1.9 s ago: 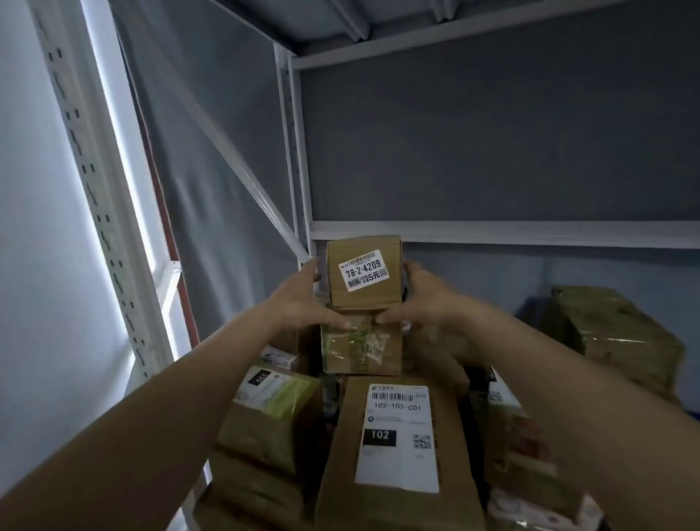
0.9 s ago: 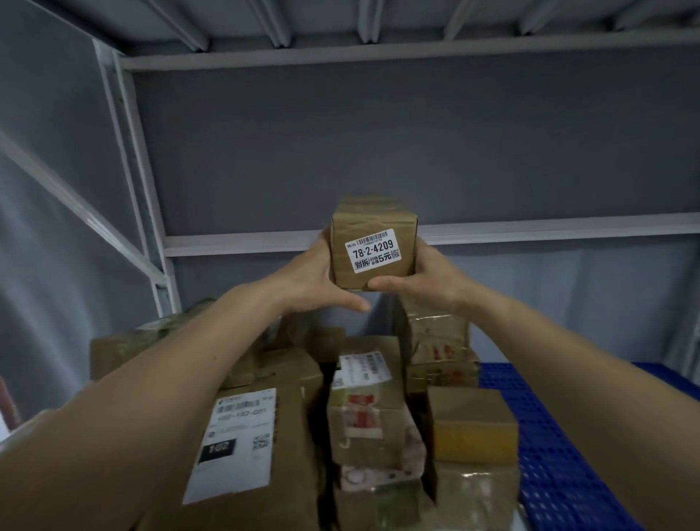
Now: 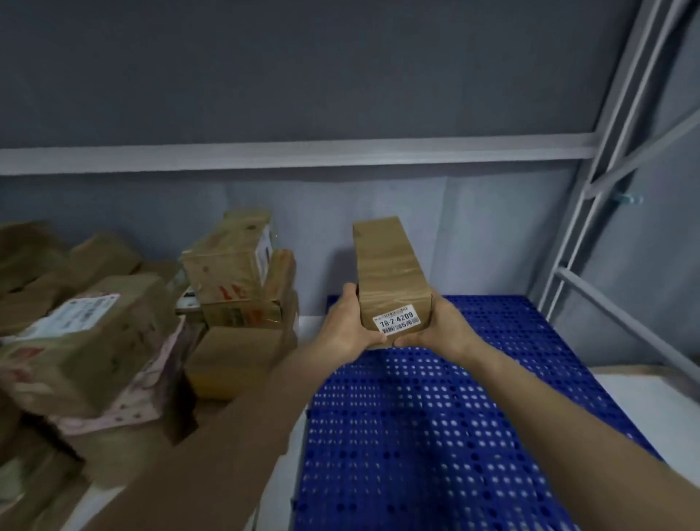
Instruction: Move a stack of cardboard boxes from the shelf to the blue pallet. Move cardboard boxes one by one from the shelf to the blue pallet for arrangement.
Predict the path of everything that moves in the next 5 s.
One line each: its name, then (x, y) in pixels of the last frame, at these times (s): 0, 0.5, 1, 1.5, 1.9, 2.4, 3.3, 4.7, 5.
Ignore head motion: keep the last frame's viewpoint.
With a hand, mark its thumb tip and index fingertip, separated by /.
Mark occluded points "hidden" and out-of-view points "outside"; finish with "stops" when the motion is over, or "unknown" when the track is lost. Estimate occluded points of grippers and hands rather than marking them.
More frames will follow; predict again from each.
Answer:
long cardboard box labeled 78-2-4209: (389, 279) (423, 347) (427, 356) (492, 334) (524, 320) (529, 315) stops
left hand: (388, 337)/(367, 296) (421, 407)/(404, 360) (421, 414)/(405, 349) (510, 379)/(490, 323) (541, 356)/(523, 314) (550, 354)/(532, 309) (351, 363)/(334, 352) (203, 323)/(194, 277) (226, 286)/(172, 244)
right hand: (396, 350)/(404, 294) (431, 411)/(443, 355) (439, 410)/(443, 354) (525, 376)/(524, 331) (572, 354)/(555, 316) (575, 352)/(563, 314) (373, 361)/(364, 326) (234, 304)/(249, 288) (228, 287)/(253, 255)

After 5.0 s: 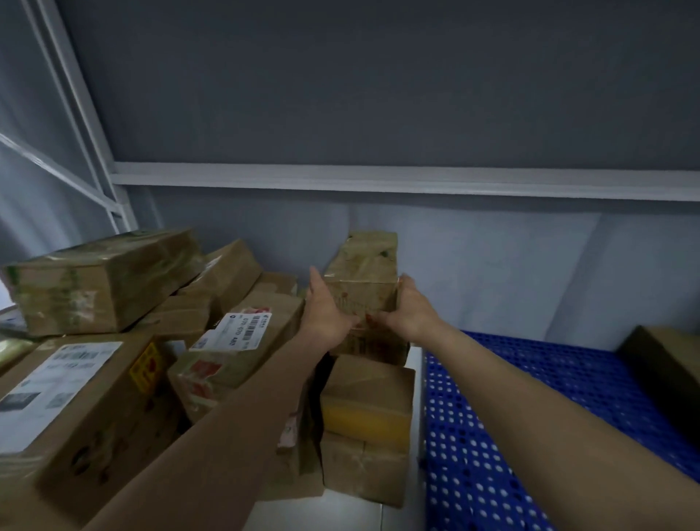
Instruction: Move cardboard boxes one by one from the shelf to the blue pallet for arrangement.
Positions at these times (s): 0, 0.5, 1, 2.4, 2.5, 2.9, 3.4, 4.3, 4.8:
worn tape-wrapped cardboard box: (363, 276) (427, 261) (540, 350) (663, 481) outside outside outside outside outside
left hand: (367, 316)/(315, 265) (425, 310)/(405, 269) (545, 408)/(527, 361) outside/(668, 481) outside outside outside (542, 473)/(516, 426) (399, 483)/(372, 431)
right hand: (367, 316)/(389, 284) (434, 307)/(456, 262) (570, 412)/(587, 360) outside outside outside outside (577, 484)/(546, 415) (435, 476)/(423, 426)

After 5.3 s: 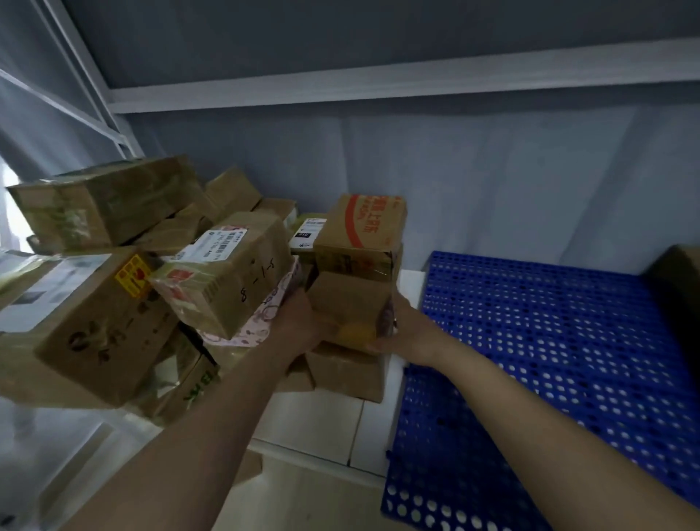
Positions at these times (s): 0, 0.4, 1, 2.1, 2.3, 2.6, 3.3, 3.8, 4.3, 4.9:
small cardboard box with yellow side: (350, 312) (421, 316) (639, 517) outside outside outside outside stops
plain square taped cardboard box: (348, 370) (348, 370) (348, 370) (348, 370) (348, 370) (348, 370) (348, 370) (348, 370) (347, 347) (404, 355)
left hand: (339, 322)/(304, 281) (389, 333)/(383, 313) outside outside outside outside (483, 484)/(469, 441) (327, 400)/(318, 376) (321, 373)/(314, 341) (378, 379)/(375, 346)
right hand: (357, 346)/(376, 288) (425, 342)/(452, 307) outside outside outside outside (590, 511)/(570, 433) (396, 419)/(397, 376) (352, 374)/(377, 340) (419, 376)/(444, 343)

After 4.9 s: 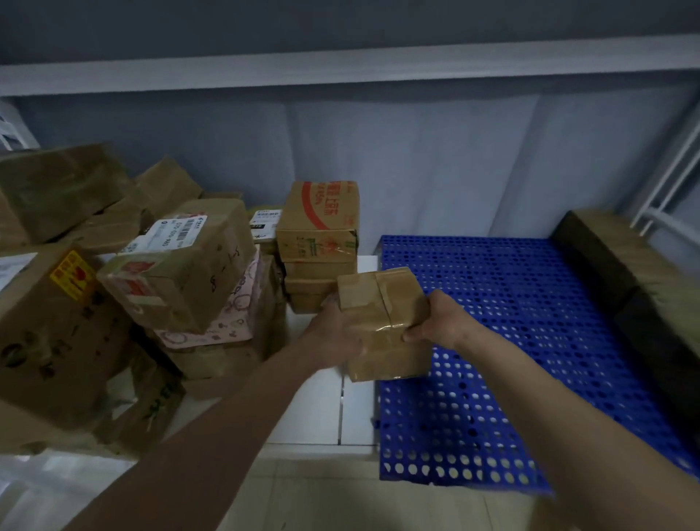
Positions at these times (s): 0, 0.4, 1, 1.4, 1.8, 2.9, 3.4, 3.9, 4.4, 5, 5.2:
plain square taped cardboard box: (384, 323) (471, 315) (525, 264) (538, 240) (540, 236) (545, 230) stops
cardboard box with red stickers and white label: (178, 263) (178, 263) (178, 263) (178, 263) (178, 263) (178, 263) (178, 263) (178, 263) (195, 261) (387, 275) (461, 298)
left hand: (365, 349)/(355, 321) (457, 340)/(443, 319) (520, 270)/(518, 242) (529, 242)/(530, 219) (529, 239)/(534, 212) (337, 285)/(332, 271) (307, 291)/(313, 285) (204, 352)/(198, 350) (205, 313)/(170, 282) (386, 333)/(357, 291) (455, 359)/(432, 273)
right hand: (402, 338)/(418, 306) (498, 333)/(517, 312) (584, 266)/(571, 251) (598, 232)/(584, 228) (594, 229)/(581, 224) (401, 288)/(391, 254) (327, 286)/(324, 263) (245, 299)/(248, 277) (186, 330)/(202, 272) (400, 351)/(400, 291) (467, 368)/(475, 313)

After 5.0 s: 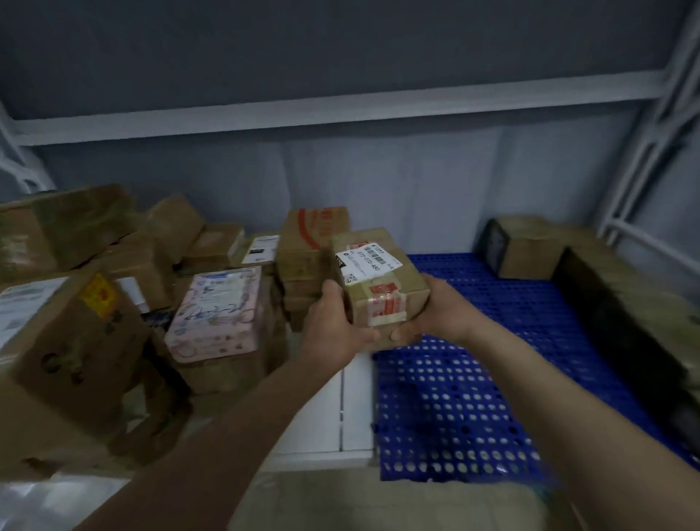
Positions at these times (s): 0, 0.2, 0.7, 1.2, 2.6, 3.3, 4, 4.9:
cardboard box with red stickers and white label: (378, 282) (442, 302) (543, 309) (558, 294) (569, 290) stops
large cardboard box with 102 label: (60, 361) (60, 361) (60, 361) (60, 361) (60, 361) (60, 361) (66, 367) (214, 266)
left hand: (380, 333)/(352, 298) (443, 356)/(419, 281) (560, 346)/(523, 288) (581, 309)/(547, 282) (418, 330)/(399, 309) (252, 363)/(239, 339) outside (82, 243)/(92, 267)
right hand: (392, 347)/(391, 297) (454, 362)/(459, 315) (564, 362)/(566, 333) (592, 319)/(599, 288) (457, 317)/(449, 293) (261, 360)/(251, 326) (20, 433)/(76, 325) (187, 300)/(209, 243)

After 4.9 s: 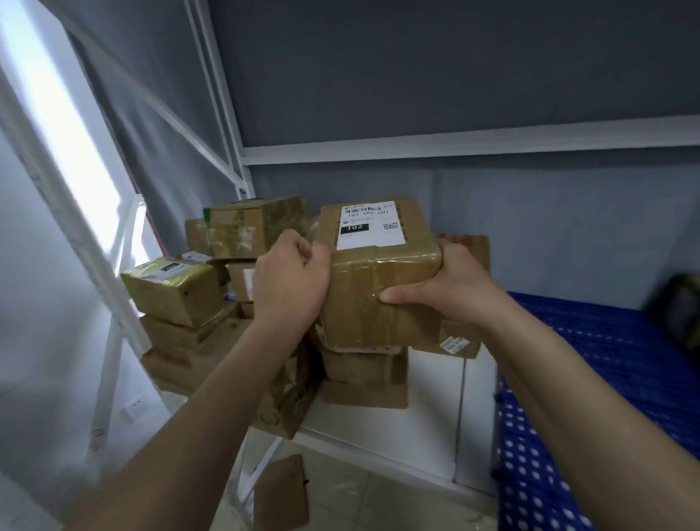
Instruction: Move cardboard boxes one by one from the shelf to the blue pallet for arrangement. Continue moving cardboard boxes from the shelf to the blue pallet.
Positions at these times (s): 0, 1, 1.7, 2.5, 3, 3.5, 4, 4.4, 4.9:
large cardboard box with 102 label: (377, 272) (635, 379) (630, 321) (631, 318) (636, 315) (645, 313) (652, 316) (652, 316) hidden
left hand: (314, 238)/(315, 257) (627, 340)/(618, 344) (640, 323)/(624, 290) (604, 368)/(554, 338) (629, 343)/(555, 339) (614, 352)/(553, 340) (550, 352)/(512, 345) (461, 343)/(440, 333) (306, 334)/(300, 330)
right hand: (376, 294)/(393, 252) (696, 401)/outside outside/(685, 299) (651, 331)/(668, 298) (656, 329)/(670, 295) (665, 327)/(668, 290) (543, 347)/(539, 307) (465, 347)/(459, 312) (337, 358)/(334, 337)

